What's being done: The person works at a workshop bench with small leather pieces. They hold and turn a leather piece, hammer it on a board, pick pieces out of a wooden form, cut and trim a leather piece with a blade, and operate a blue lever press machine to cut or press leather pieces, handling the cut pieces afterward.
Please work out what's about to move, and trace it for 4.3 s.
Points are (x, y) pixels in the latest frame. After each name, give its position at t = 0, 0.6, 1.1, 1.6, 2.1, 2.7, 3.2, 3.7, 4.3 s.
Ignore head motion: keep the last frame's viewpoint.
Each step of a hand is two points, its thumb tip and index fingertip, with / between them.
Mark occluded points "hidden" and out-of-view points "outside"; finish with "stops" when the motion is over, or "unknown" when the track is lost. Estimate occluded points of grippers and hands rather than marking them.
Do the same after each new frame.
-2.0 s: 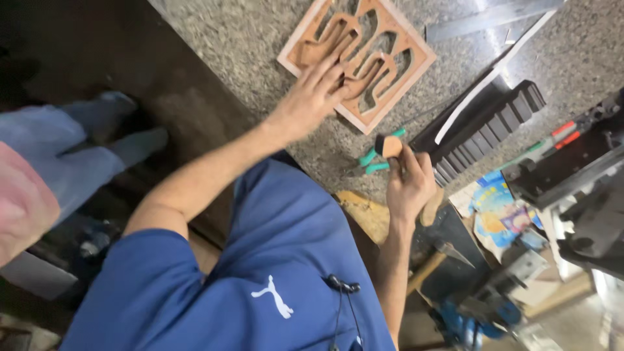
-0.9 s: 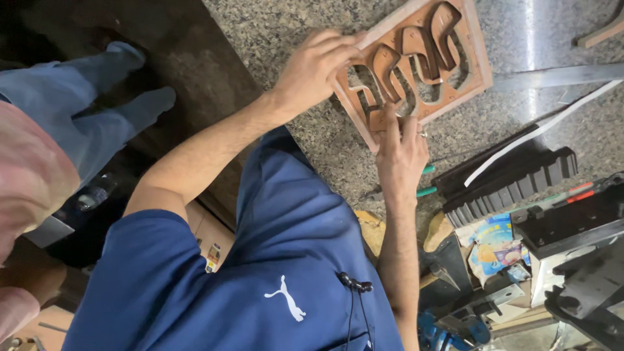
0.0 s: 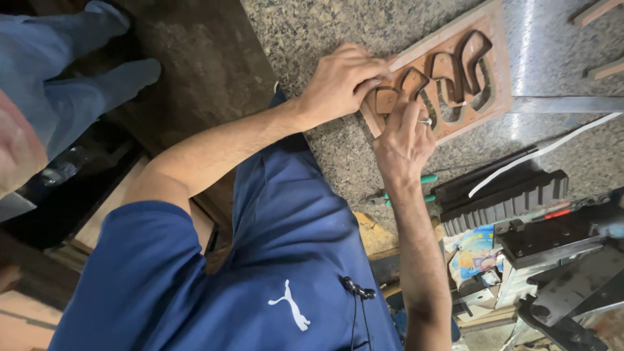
wooden die board with cut-outs: (439, 78) (445, 89) (457, 114) (454, 143) (454, 152) (451, 152) (456, 159) (461, 158) (463, 154)
small curved brown die piece with dark rim: (386, 101) (390, 112) (401, 134) (410, 157) (420, 165) stops
wooden mallet stick: (439, 232) (439, 232) (439, 232) (442, 260) (448, 273) (415, 161) (474, 208) (435, 169) (445, 176)
left hand: (380, 83)/(385, 75) (377, 125)/(391, 90) (383, 134)/(398, 103) (393, 151)/(400, 126) (382, 165)/(393, 140) (374, 164)/(386, 132) (384, 171)/(391, 143) (381, 168)/(393, 147) (390, 166)/(396, 143)
right hand: (398, 124)/(410, 88) (396, 127)/(411, 99) (391, 137)/(417, 111) (429, 252)/(454, 260) (442, 273)/(449, 260) (395, 192)/(424, 186) (426, 206)/(459, 207) (420, 205)/(448, 200) (435, 202)/(472, 202)

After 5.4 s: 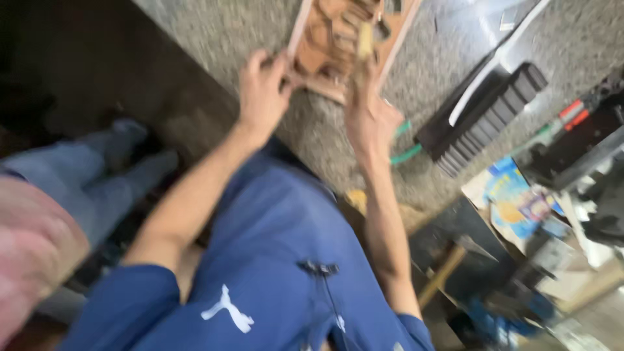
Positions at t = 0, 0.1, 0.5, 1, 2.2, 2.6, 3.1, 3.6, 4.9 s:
wooden die board with cut-outs: (353, 34) (353, 35) (354, 33) (351, 28) (352, 23) (353, 26) (357, 27) (360, 32) (369, 6)
wooden mallet stick: (363, 63) (414, 70) (390, 70) (374, 46) (368, 47) (378, 68) (401, 89) (408, 130) (377, 121)
hammer with wooden handle: (444, 272) (444, 272) (444, 272) (444, 272) (444, 272) (444, 272) (444, 272) (444, 272) (391, 108)
left hand: (300, 85)/(293, 61) (300, 85)/(293, 60) (297, 80)/(291, 54) (294, 74)/(288, 49) (292, 71)/(277, 42) (287, 72)/(277, 46) (289, 73)/(282, 50) (303, 94)/(303, 74) (307, 65)/(315, 41)
right hand: (357, 87)/(381, 58) (381, 88)/(413, 69) (358, 84)/(385, 56) (366, 78)/(389, 47) (335, 77)/(349, 49) (354, 96)/(366, 66) (377, 113)/(403, 92) (411, 147)/(421, 132) (374, 139)/(404, 112)

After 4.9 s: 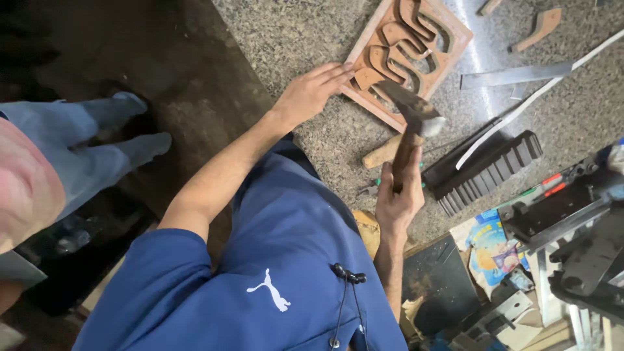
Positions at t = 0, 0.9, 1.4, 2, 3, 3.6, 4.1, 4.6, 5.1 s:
wooden die board with cut-outs: (406, 55) (407, 53) (406, 66) (406, 68) (407, 66) (406, 73) (407, 69) (407, 72) (409, 68)
hammer with wooden handle: (409, 144) (417, 146) (446, 171) (430, 147) (414, 159) (427, 149) (435, 181) (436, 142) (389, 140)
left hand: (339, 89)/(352, 71) (339, 89)/(351, 70) (350, 125)/(364, 115) (356, 126)/(365, 118) (350, 126)/(362, 114) (352, 127)/(362, 115) (355, 124)/(364, 113) (353, 126)/(364, 114) (346, 124)/(350, 115)
right hand: (388, 167)/(421, 150) (395, 171)/(429, 156) (410, 182)/(448, 174) (406, 166)/(434, 153) (389, 179)/(416, 162) (407, 169)/(436, 151) (412, 189)/(442, 177) (421, 162)/(452, 145) (383, 165)/(408, 144)

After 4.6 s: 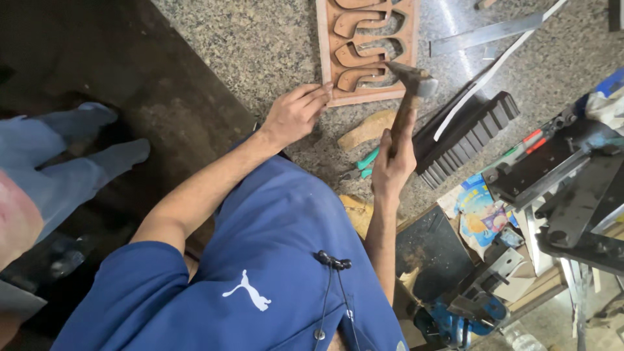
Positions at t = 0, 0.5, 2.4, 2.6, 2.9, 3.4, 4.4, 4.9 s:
wooden die board with cut-outs: (368, 44) (369, 39) hidden hidden (339, 28) (343, 54) (341, 62) (340, 62)
hammer with wooden handle: (405, 115) (357, 120) (405, 257) stops
left hand: (321, 109)/(330, 94) (314, 107)/(316, 97) unknown
right hand: (394, 137)/(422, 115) (355, 146)/(376, 121) (391, 219)/(399, 211) (387, 212)/(395, 204) (380, 161)/(398, 151) (332, 83)/(376, 59) (361, 91)/(380, 79) (366, 80)/(379, 78)

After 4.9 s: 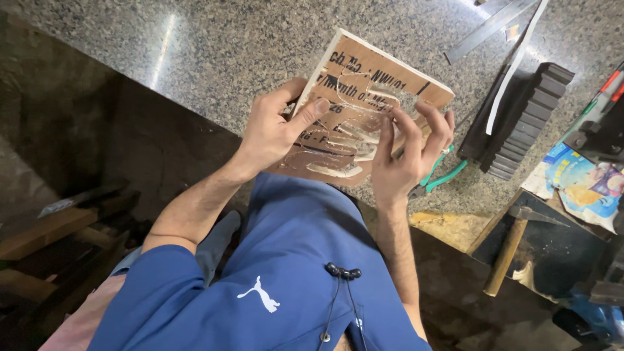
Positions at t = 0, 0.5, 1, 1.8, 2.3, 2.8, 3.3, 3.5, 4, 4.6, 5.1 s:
wooden die board with cut-outs: (359, 109) (355, 114) (386, 125) (378, 129) (396, 133) (399, 140) (390, 145) (387, 137) (408, 161) (423, 177) (419, 182)
left hand: (325, 105)/(320, 93) (321, 111)/(315, 98) (332, 157)/(325, 132) (315, 142)/(310, 128) (327, 168)/(317, 141) (328, 167)/(320, 140) (319, 157)/(315, 141) (306, 148)/(309, 126) (310, 158)/(320, 138) (325, 195)/(322, 164) (322, 180)/(325, 166)
right hand: (385, 118)/(396, 113) (385, 120)/(391, 119) (400, 135)/(407, 133) (421, 144)/(427, 138) (410, 147)/(420, 142) (415, 150)/(425, 150) (395, 167)/(406, 169) (398, 181)/(410, 189) (411, 214)/(428, 214) (444, 189)/(446, 199) (481, 214)/(463, 177)

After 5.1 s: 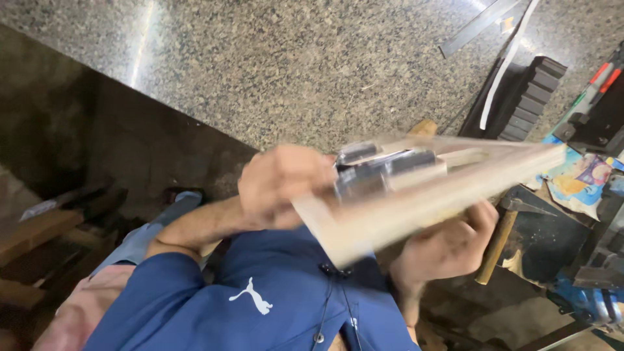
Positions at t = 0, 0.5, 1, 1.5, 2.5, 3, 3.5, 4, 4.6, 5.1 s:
wooden die board with cut-outs: (424, 190) (387, 150) (386, 157) (383, 158) (323, 119) (325, 107) stops
green-handled cutting pliers: (425, 180) (425, 180) (425, 180) (425, 180) (425, 180) (425, 180) (451, 133) (431, 121) (396, 95) (396, 101)
left hand: (325, 189)/(328, 175) (335, 225)/(355, 224) (328, 228)/(345, 232) (322, 232)/(336, 226) (317, 161)/(330, 153) (322, 162)/(335, 143) (335, 130)/(336, 109) (338, 111)/(337, 92) stops
right hand: (487, 222)/(466, 182) (443, 246)/(472, 201) (446, 277)/(484, 219) (446, 269)/(483, 207) (374, 143)/(375, 123) (435, 164)/(452, 160) (427, 179)/(445, 167) (449, 180)/(449, 181) (440, 136)/(453, 122) (440, 136)/(420, 114)

